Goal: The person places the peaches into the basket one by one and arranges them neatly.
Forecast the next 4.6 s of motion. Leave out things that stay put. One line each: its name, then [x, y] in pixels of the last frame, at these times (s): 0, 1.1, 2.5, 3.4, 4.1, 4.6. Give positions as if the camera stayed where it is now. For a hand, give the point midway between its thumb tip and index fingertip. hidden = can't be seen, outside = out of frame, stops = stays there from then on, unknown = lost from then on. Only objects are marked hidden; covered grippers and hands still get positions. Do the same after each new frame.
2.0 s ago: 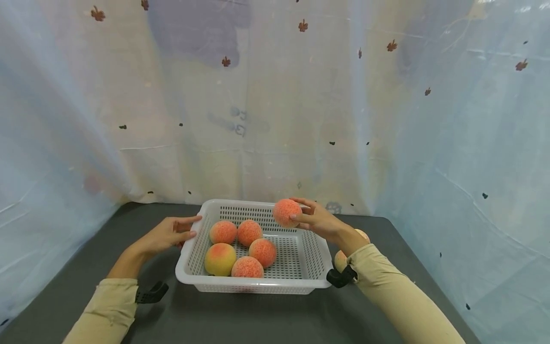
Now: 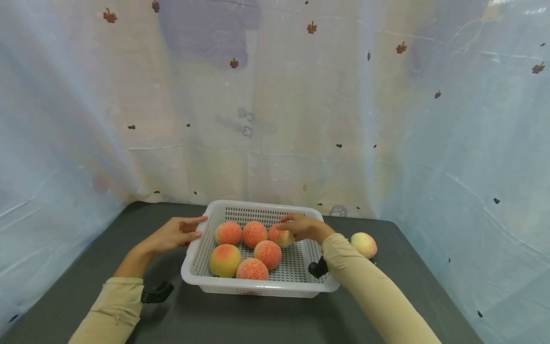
right hand: [274, 226] [284, 212] [315, 212] [345, 236] [356, 259] [354, 263]

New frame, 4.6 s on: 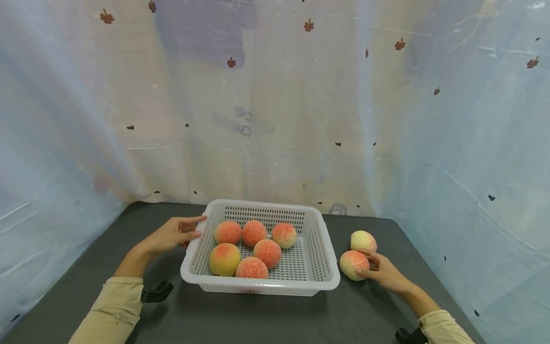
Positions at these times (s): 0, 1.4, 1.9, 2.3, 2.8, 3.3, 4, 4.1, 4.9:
large pink and yellow peach: [354, 265] [353, 248] [347, 240] [338, 239] [324, 241] [306, 245] [289, 257] [288, 259] [282, 272]
right hand: [353, 261] [354, 244] [348, 237] [338, 235] [323, 238] [304, 242] [284, 254] [283, 257] [278, 268]

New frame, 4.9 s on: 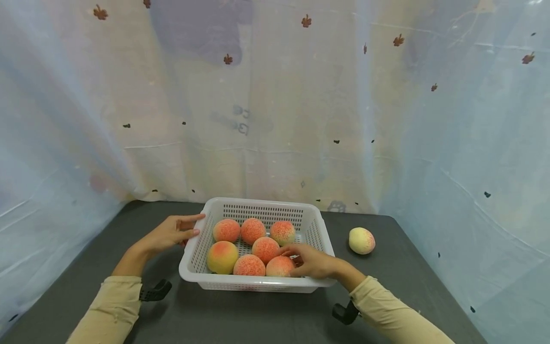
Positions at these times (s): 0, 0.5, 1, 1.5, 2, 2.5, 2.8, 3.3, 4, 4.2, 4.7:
right hand: [277, 266] [275, 262] [282, 247] [296, 236] [314, 227] [326, 223] [334, 221] [350, 217] [365, 225] [366, 227] [363, 234]

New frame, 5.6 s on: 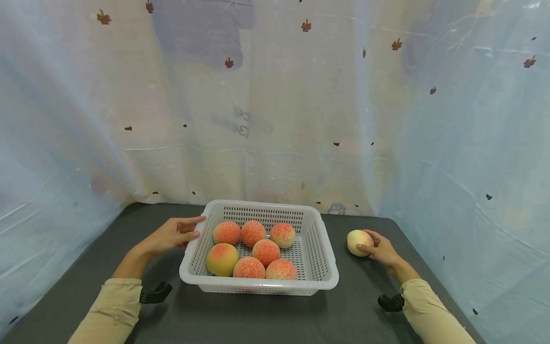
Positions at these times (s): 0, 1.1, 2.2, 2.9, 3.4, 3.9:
pale yellow peach with pink blush: [360, 243] [350, 229] [332, 222] [320, 228] [312, 230] [304, 235]
right hand: [358, 239] [348, 224] [330, 219] [317, 225] [309, 227] [300, 232]

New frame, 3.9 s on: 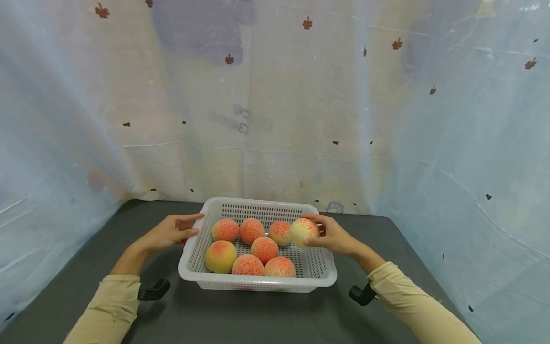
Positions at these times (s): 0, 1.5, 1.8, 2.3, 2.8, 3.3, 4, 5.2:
pale yellow peach with pink blush: [303, 233] [301, 248] [294, 252] stops
right hand: [299, 230] [295, 248] [295, 245] [296, 236] [300, 228] [305, 224] [313, 223] unknown

